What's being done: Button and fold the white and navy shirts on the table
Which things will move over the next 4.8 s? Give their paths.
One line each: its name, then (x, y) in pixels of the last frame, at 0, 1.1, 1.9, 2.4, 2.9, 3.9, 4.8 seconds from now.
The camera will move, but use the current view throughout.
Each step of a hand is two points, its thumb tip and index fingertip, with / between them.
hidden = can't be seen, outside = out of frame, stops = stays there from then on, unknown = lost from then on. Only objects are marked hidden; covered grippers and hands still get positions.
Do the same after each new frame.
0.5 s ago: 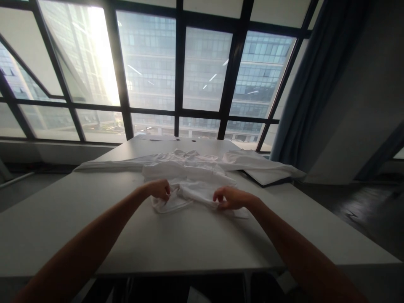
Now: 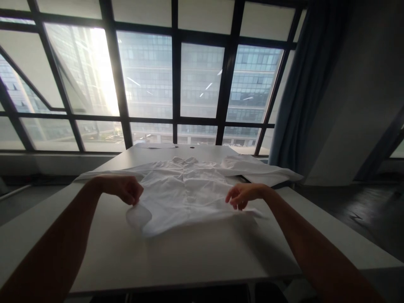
white button-up shirt: (189, 192) (189, 204) (190, 205) (190, 205) (191, 206) (194, 198) (190, 206)
left hand: (137, 202)/(133, 202) (171, 189)/(170, 191) unknown
right hand: (228, 198)/(226, 199) (208, 185)/(209, 178) (205, 186)/(208, 181) (204, 182)/(207, 190) (208, 201)/(211, 204) (230, 219)/(231, 215) (213, 204)/(213, 200)

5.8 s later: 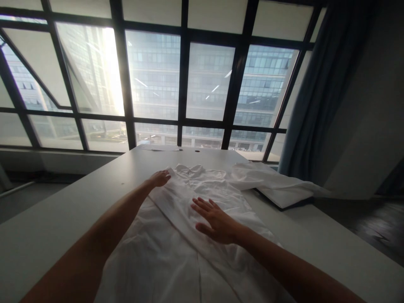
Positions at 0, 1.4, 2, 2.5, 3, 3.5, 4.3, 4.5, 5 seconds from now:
white button-up shirt: (191, 223) hidden (200, 220) (187, 227) (190, 225) stops

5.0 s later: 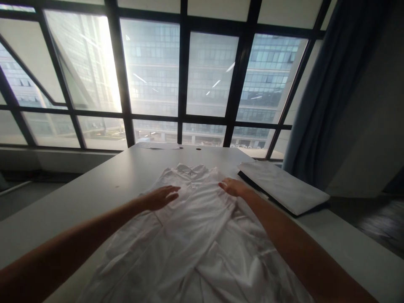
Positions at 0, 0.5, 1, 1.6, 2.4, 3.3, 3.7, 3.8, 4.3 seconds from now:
white button-up shirt: (193, 229) (192, 218) (191, 216) (192, 212) (194, 205) (197, 206) stops
left hand: (178, 196)/(181, 189) (176, 176)/(175, 171) (181, 173)/(180, 169) (185, 170)/(185, 166) (186, 164)/(186, 163) (190, 179)/(187, 174) (194, 188)/(193, 181) (196, 193)/(196, 185) (195, 198)/(196, 190)
right hand: (216, 185)/(219, 182) (206, 175)/(210, 170) (204, 172)/(206, 168) (198, 170)/(200, 166) (203, 164)/(207, 162) (194, 177)/(200, 172) (195, 185)/(202, 180) (194, 186)/(199, 181) (194, 196)/(196, 189)

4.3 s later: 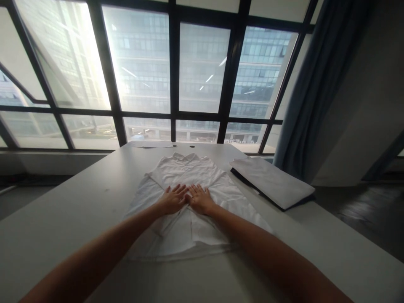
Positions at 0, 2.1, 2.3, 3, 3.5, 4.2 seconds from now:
white button-up shirt: (191, 206) (210, 211) (209, 209) (194, 212) (192, 214) (192, 225)
left hand: (188, 199)/(189, 190) (190, 234)/(190, 233) unknown
right hand: (186, 197)/(188, 189) (253, 217)/(253, 216) (254, 215)/(251, 214) (208, 226)/(204, 213) (204, 225)/(201, 220) (202, 253)/(195, 225)

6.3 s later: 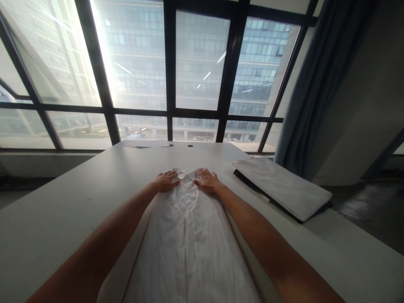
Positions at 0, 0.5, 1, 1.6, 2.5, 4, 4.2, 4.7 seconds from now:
white button-up shirt: (187, 231) (188, 235) (188, 235) (188, 235) (190, 217) (178, 221) (178, 219) (177, 231)
left hand: (181, 182)/(179, 175) (178, 180)/(178, 174) (184, 200)/(179, 189) (187, 211)/(181, 197) (150, 229)/(163, 219) (154, 203)/(145, 202) (153, 202)/(146, 196) (141, 232)/(138, 224)
right hand: (193, 183)/(197, 173) (191, 186)/(195, 179) (186, 198)/(190, 188) (190, 204)/(195, 193) (232, 213)/(221, 204) (199, 198)/(205, 195) (203, 199)/(205, 189) (217, 212)/(217, 212)

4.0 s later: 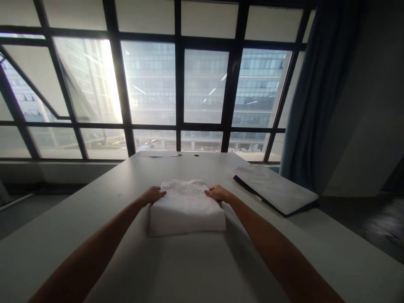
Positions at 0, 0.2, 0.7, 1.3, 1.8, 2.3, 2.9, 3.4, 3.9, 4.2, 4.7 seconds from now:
white button-up shirt: (187, 207) (187, 207) (187, 209) (186, 217) (186, 215) (186, 215) (195, 226) (195, 226) (196, 226) (195, 216) (195, 223)
left hand: (170, 194)/(163, 194) (169, 194)/(164, 191) (165, 206)/(160, 206) (155, 234)/(156, 228) (187, 226)/(187, 212) (179, 230)/(178, 213) (202, 248)/(200, 230) (201, 259)/(204, 232) (189, 259)/(199, 232) (160, 214)/(164, 204) (177, 223)/(176, 208)
right hand: (203, 193)/(208, 192) (205, 194)/(208, 188) (214, 199)/(216, 203) (222, 236)/(221, 215) (186, 224)/(184, 209) (196, 227)/(199, 211) (204, 218)/(202, 206) (185, 208)/(184, 196) (206, 190)/(210, 187) (212, 200)/(215, 192) (212, 200)/(217, 201)

